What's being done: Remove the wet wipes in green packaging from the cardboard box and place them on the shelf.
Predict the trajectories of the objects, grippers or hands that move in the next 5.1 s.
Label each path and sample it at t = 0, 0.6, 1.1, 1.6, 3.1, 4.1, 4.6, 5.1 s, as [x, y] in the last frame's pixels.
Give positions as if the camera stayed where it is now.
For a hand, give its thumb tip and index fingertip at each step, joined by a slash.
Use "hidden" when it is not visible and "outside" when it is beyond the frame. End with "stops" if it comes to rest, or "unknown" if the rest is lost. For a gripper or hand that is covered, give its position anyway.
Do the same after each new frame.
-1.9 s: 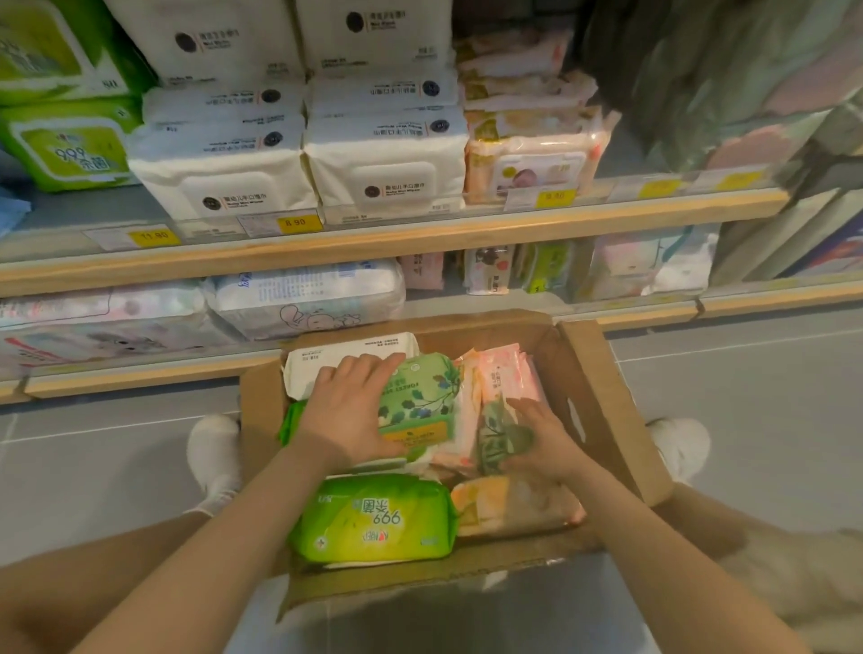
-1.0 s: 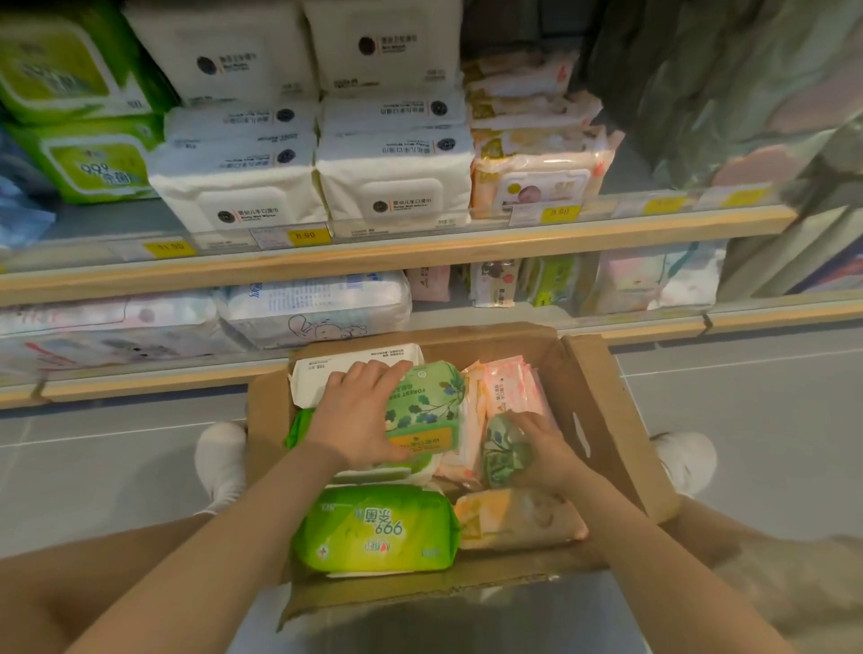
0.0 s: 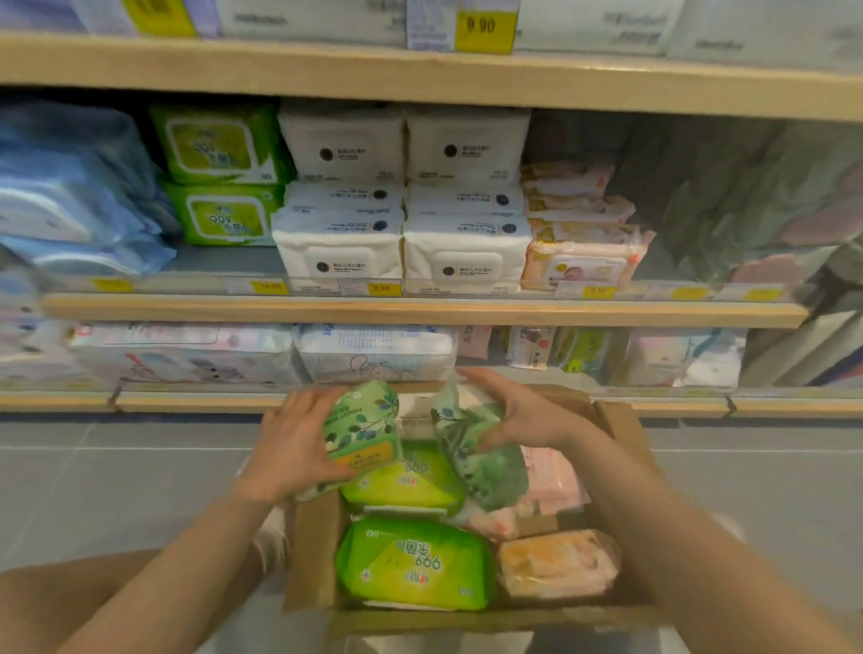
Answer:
leaf-patterned green wipes pack: [348, 434] [354, 439] [375, 422] [503, 339] [702, 246] [683, 258] stops
leaf-patterned green wipes pack: [480, 445] [437, 402] [499, 406] [641, 367] [742, 398] [667, 349] [760, 308] [656, 210]
left hand: [361, 477]/[347, 387] [361, 474]/[349, 388] [381, 457]/[369, 370] [512, 379]/[500, 286] [698, 275]/[718, 208] [719, 374]/[662, 332] [652, 264]/[623, 232] [601, 235]/[606, 244]
right hand: [476, 448]/[458, 373] [421, 442]/[450, 361] [491, 423]/[503, 386] [657, 391]/[683, 329] [759, 392]/[813, 359] [710, 342]/[698, 331] [783, 321]/[833, 253] [692, 222]/[683, 142]

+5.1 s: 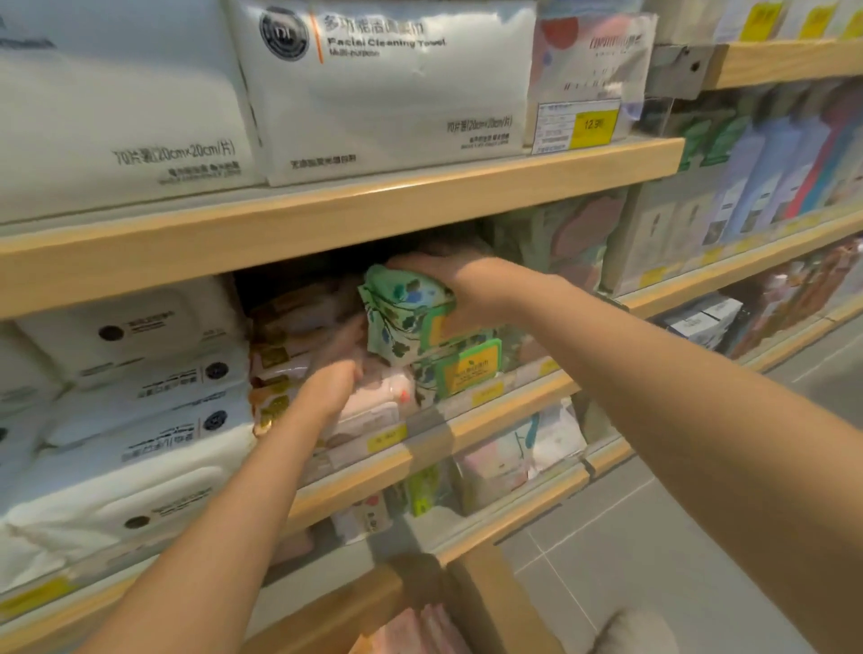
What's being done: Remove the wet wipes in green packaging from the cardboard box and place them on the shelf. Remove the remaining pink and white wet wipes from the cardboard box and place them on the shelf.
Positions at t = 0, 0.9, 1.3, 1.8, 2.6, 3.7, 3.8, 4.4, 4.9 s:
leaf-patterned green wipes pack: [421, 310] [428, 307] [428, 306] [451, 303] stops
left hand: [359, 372]/[368, 382] [411, 378]/[372, 365] [411, 377]/[375, 354] outside/[274, 639] outside outside/[371, 625] outside outside outside
right hand: [441, 332]/[392, 251] [412, 343]/[404, 256] [412, 338]/[405, 254] [409, 583]/[404, 475] outside outside outside outside/[561, 629] outside/[573, 616]

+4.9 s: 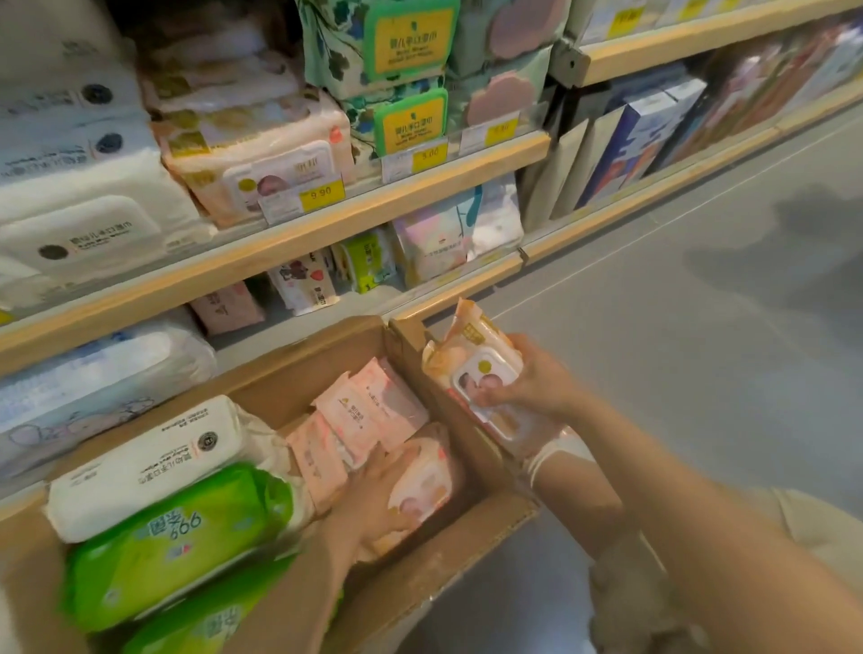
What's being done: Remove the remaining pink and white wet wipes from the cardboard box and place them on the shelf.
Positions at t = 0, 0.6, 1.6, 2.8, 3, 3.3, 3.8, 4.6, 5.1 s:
peach-pink baby wipes pack: [488, 382] [484, 345] [169, 86] [201, 32] [192, 24] outside stops
peach-pink baby wipes pack: [409, 490] [372, 439] outside outside outside outside [180, 319] [192, 60] [209, 63]
left hand: [420, 513]/[415, 448] [389, 466]/[386, 390] outside outside outside outside [20, 381]/outside [147, 77]/outside [172, 97]/[82, 24]
right hand: [475, 396]/[490, 344] [471, 363]/[482, 296] [162, 132]/outside [116, 70]/outside [119, 70]/[185, 39] [47, 191]/[97, 59] [205, 273]/[271, 211] [260, 65]/[288, 86] [245, 106]/[249, 26]

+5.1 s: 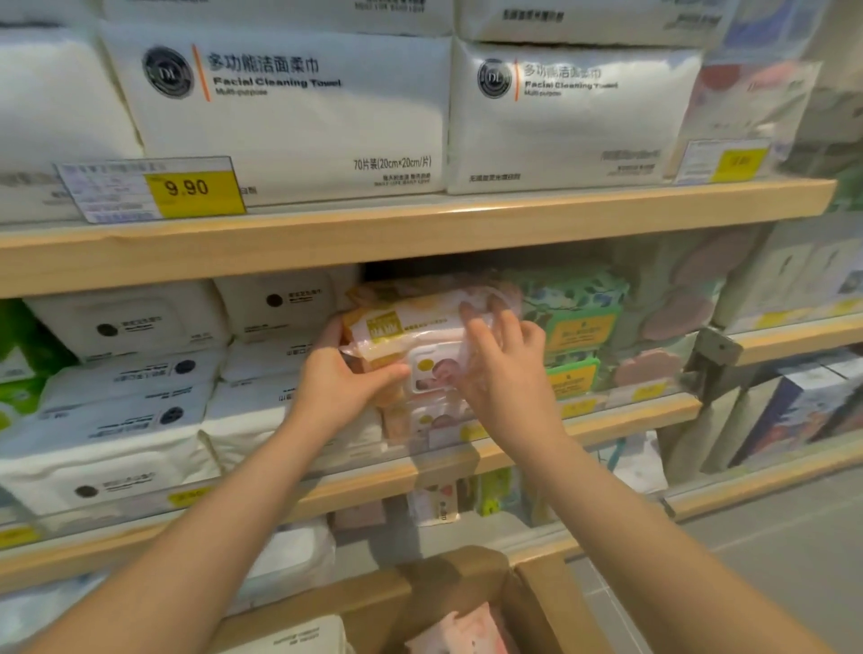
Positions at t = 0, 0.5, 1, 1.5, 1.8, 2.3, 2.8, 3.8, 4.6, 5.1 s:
peach-pink baby wipes pack: [429, 340] [432, 342] [441, 352] [457, 336] stops
left hand: [405, 368]/[368, 323] [423, 362]/[381, 327] [358, 427]/[333, 372] outside outside outside outside outside outside outside
right hand: [449, 374]/[467, 327] [456, 375]/[477, 308] [431, 413]/[455, 338] outside outside outside outside outside outside outside

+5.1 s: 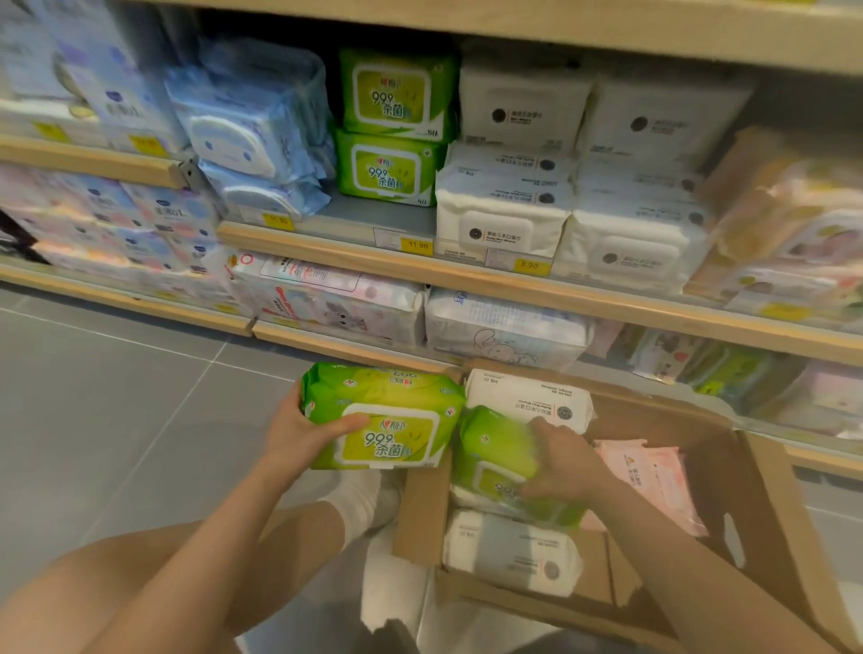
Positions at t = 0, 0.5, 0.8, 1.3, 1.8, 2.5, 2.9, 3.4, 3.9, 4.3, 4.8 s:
bright green 99.9 wipes pack: [382, 417] [237, 297] [198, 280] [224, 264] [260, 266] [350, 138] [348, 137] [362, 137] stops
bright green 99.9 wipes pack: [516, 467] [455, 281] [373, 192] [385, 203] [369, 220] stops
white wipes pack: [529, 402] [529, 402] [529, 402] [529, 402] [529, 402] [529, 402] [529, 402] [529, 402] [529, 402] [517, 416] [575, 430]
left hand: [371, 419]/[342, 387] [223, 299]/[179, 272] [190, 270]/[139, 262] [208, 260]/[166, 248] [248, 263]/[208, 245] [335, 141]/[284, 113] [326, 156]/[289, 131] [443, 375]/[430, 347] [463, 452]/[461, 407] [459, 448]/[465, 403] [493, 504]/[504, 447]
right hand: [518, 492]/[531, 439] [441, 303]/[458, 236] [349, 204]/[355, 128] [356, 207]/[349, 151] [287, 246]/[273, 180] [360, 152]/[346, 84] [365, 157]/[354, 86] [511, 363]/[511, 315] [545, 447]/[550, 391] [532, 448]/[532, 389] [580, 464]/[599, 419]

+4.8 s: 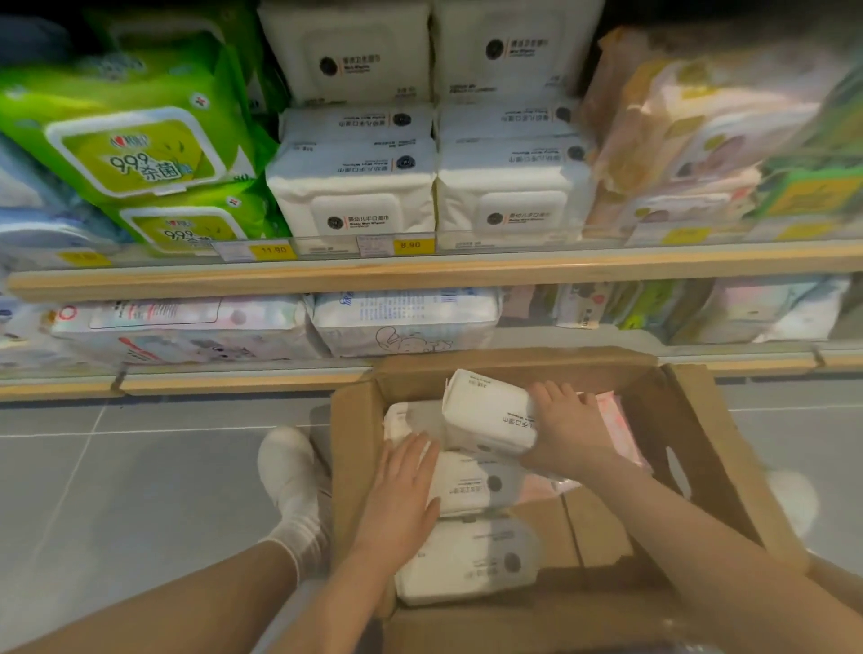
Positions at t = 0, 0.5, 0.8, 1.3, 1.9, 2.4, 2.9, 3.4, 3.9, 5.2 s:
white wipes pack: [504, 415] [626, 457] [609, 457] [636, 411] [431, 160] [357, 94] [337, 58] [331, 65] stops
white wipes pack: [461, 484] [450, 484] [450, 483] [446, 439] [201, 323] [211, 281] [218, 271] [249, 269] [466, 86] [524, 61]
left hand: [436, 518]/[436, 452] [470, 547]/[475, 468] [462, 550]/[477, 467] [491, 487]/[488, 392] [254, 363]/[218, 260] [251, 317]/[223, 219] [247, 302]/[228, 211] [287, 303]/[269, 209] [509, 141]/outside [543, 108]/outside
right hand: [515, 452]/[527, 396] [618, 486]/[652, 440] [605, 486]/[633, 439] [637, 457]/[665, 377] [464, 220]/[469, 105] [383, 149]/[358, 43] [355, 130]/[325, 27] [465, 207]/[442, 136] [671, 153]/[694, 83] [647, 153]/[692, 94]

